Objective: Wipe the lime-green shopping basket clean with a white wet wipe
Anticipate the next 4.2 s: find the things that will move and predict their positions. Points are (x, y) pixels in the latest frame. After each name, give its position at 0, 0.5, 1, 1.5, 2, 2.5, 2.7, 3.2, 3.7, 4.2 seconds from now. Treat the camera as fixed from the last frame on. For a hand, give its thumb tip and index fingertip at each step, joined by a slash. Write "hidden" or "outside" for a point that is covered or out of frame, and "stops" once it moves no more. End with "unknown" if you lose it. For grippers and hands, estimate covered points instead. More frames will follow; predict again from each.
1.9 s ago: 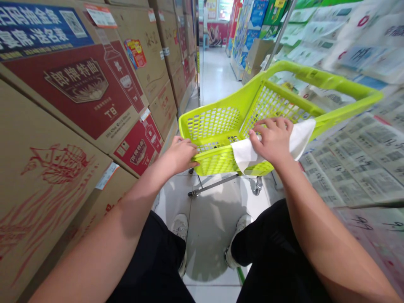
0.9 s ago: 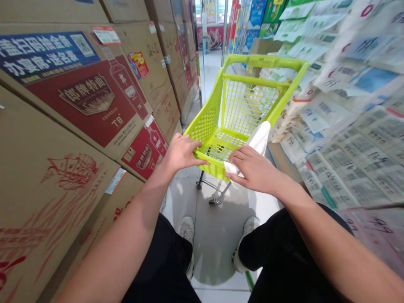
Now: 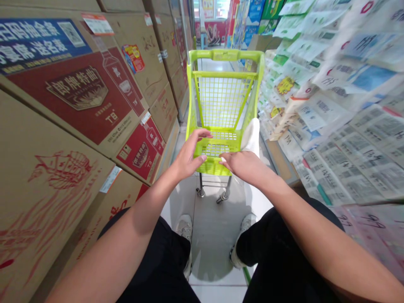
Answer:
white wet wipe: (250, 145) (251, 159) (238, 164) (228, 167) (229, 168) (237, 170) (229, 169) (236, 173) (231, 168) (227, 166)
left hand: (210, 156)/(212, 135) (195, 137)/(202, 128) (201, 140)/(206, 133) (196, 141)/(198, 127) (203, 149)/(209, 152) (213, 145)/(220, 148) (209, 145)/(211, 150) (216, 146)/(220, 150) (212, 139)/(222, 146) (207, 138)/(209, 145)
right hand: (222, 162)/(225, 161) (198, 162)/(202, 151) (203, 163)/(214, 161) (215, 168)/(228, 165) (205, 165)/(217, 163) (197, 166)/(207, 165) (207, 166)/(214, 164) (202, 166)/(209, 166) (208, 168)/(215, 166) (214, 167)/(222, 165)

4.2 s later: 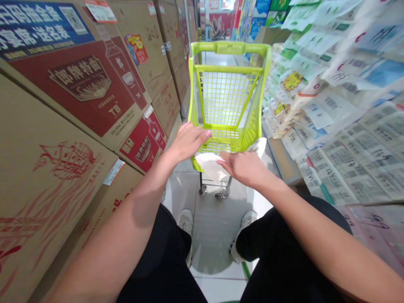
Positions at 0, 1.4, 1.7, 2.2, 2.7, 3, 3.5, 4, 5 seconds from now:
lime-green shopping cart: (227, 106) (217, 109) (211, 108) (208, 111) stops
white wet wipe: (230, 162) (269, 145) (253, 136) (265, 146) (258, 149) (265, 146) (257, 149) (258, 149) (252, 149)
left hand: (211, 131)/(212, 140) (203, 132)/(206, 115) (207, 126)/(207, 118) (221, 133)/(219, 117) (229, 137)/(233, 135) (226, 128)/(230, 129) (227, 140)/(223, 135) (231, 145)/(232, 131) (226, 141)/(226, 123)
right hand: (217, 162)/(225, 161) (254, 136)/(256, 152) (261, 110)/(244, 123) (226, 119)/(230, 121) (267, 144)/(259, 139) (269, 136)/(263, 139) (233, 136)/(238, 141) (238, 130)/(243, 140) (244, 127)/(247, 143)

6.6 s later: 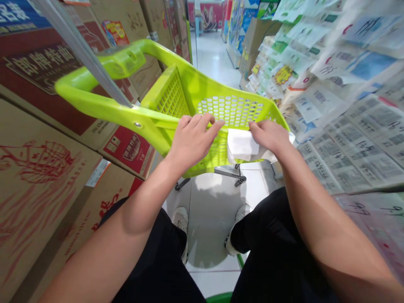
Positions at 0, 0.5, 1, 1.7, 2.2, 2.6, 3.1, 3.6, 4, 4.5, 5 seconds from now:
lime-green shopping cart: (191, 109) (192, 108) (193, 109) (197, 110) (198, 111) (197, 109) (196, 110) (196, 109) (198, 107) (201, 115) (209, 113)
white wet wipe: (251, 144) (251, 144) (240, 142) (258, 139) (249, 138) (243, 137) (252, 138) (241, 136) (244, 135) (238, 134) (228, 132)
left hand: (211, 133)/(223, 123) (209, 131)/(222, 118) (213, 131)/(220, 125) (198, 122)/(202, 116) (203, 127)/(201, 102) (222, 140)/(213, 103) (214, 141)/(199, 93) (215, 134)/(207, 108) (216, 136)/(214, 108) (164, 128)/(141, 77) (191, 121)/(173, 89)
right hand: (249, 124)/(251, 134) (247, 121)/(251, 133) (225, 128)/(228, 134) (239, 122)/(239, 131) (232, 118)/(235, 129) (203, 121)/(202, 124) (226, 123)/(227, 131) (219, 123)/(219, 129) (203, 120)/(203, 122) (216, 115)/(218, 128) (219, 102)/(214, 116)

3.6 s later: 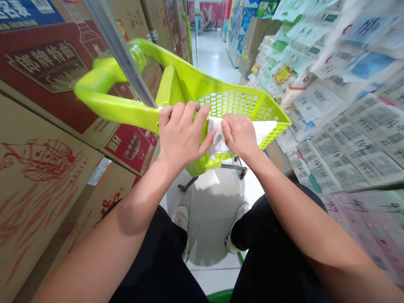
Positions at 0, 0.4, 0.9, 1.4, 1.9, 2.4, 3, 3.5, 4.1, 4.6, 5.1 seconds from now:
lime-green shopping cart: (199, 108) (202, 105) (204, 113) (212, 112) (217, 107) (218, 101) (222, 108) (213, 106) (220, 98) (224, 94) (232, 95)
white wet wipe: (243, 135) (246, 134) (240, 132) (231, 131) (244, 123) (266, 109) (345, 71) (305, 84) (294, 79) (282, 86) (281, 88)
left hand: (218, 132)/(210, 106) (220, 135)/(217, 106) (170, 125)/(148, 74) (195, 119)/(178, 87) (156, 114)/(156, 71) (204, 131)/(187, 82) (183, 117)/(167, 87) (163, 108)/(165, 78) (188, 114)/(185, 83) (196, 122)/(196, 87) (215, 139)/(219, 98)
right hand: (222, 121)/(221, 128) (205, 119)/(205, 121) (220, 113)/(220, 126) (223, 101)/(217, 115) (242, 101)/(228, 112) (288, 80)/(278, 109) (286, 57)/(275, 114) (274, 91)/(263, 80) (276, 62)/(266, 61) (269, 68)/(255, 71) (263, 73)/(253, 80)

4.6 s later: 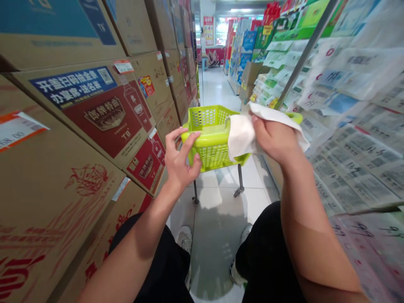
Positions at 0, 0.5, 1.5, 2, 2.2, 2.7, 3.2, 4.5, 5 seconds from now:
lime-green shopping cart: (221, 135) (226, 136) (252, 142) (246, 149) (260, 147) (257, 149) (252, 148) (250, 145) (245, 143)
white wet wipe: (262, 128) (261, 130) (341, 146) (316, 116) (260, 153) (252, 164) (249, 171) (300, 152) (280, 155)
left hand: (201, 155)/(202, 133) (215, 166)/(216, 143) (216, 152)/(218, 137) (221, 155)/(223, 145) (224, 158)/(221, 151) (220, 150)/(217, 159) (213, 158)/(222, 151) (209, 160)/(199, 162) (207, 166)/(197, 164)
right hand: (250, 119)/(244, 116) (246, 123)/(243, 122) (308, 135)/(318, 132) (244, 148)/(242, 143) (238, 153)/(234, 155) (245, 160)/(240, 164) (232, 160)/(235, 158) (290, 137)/(290, 137) (262, 149)/(267, 141)

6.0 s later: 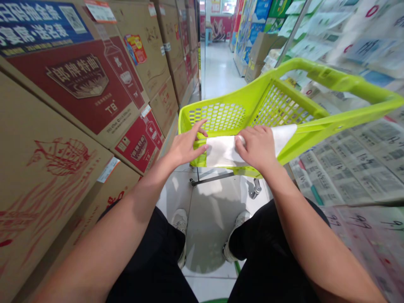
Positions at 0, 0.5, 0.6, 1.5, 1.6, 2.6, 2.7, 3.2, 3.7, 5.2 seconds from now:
white wet wipe: (247, 146) (228, 150) (227, 149) (239, 148) (239, 147) (251, 145) (272, 139) (245, 145) (249, 146) (276, 140)
left hand: (208, 146)/(208, 126) (205, 135)/(208, 120) (207, 139)/(210, 127) (209, 140)/(212, 131) (210, 145)/(209, 141) (201, 155)/(200, 149) (201, 155)/(199, 149) (204, 155)/(203, 149) (206, 155)/(204, 149) (199, 153)/(195, 148)
right hand: (237, 138)/(239, 141) (198, 149)/(203, 142) (197, 149)/(201, 141) (205, 142)/(207, 142) (205, 144)/(209, 143) (226, 137)/(231, 143) (245, 130)/(247, 138) (218, 143)/(221, 143) (218, 145)/(222, 142) (264, 123)/(263, 131)

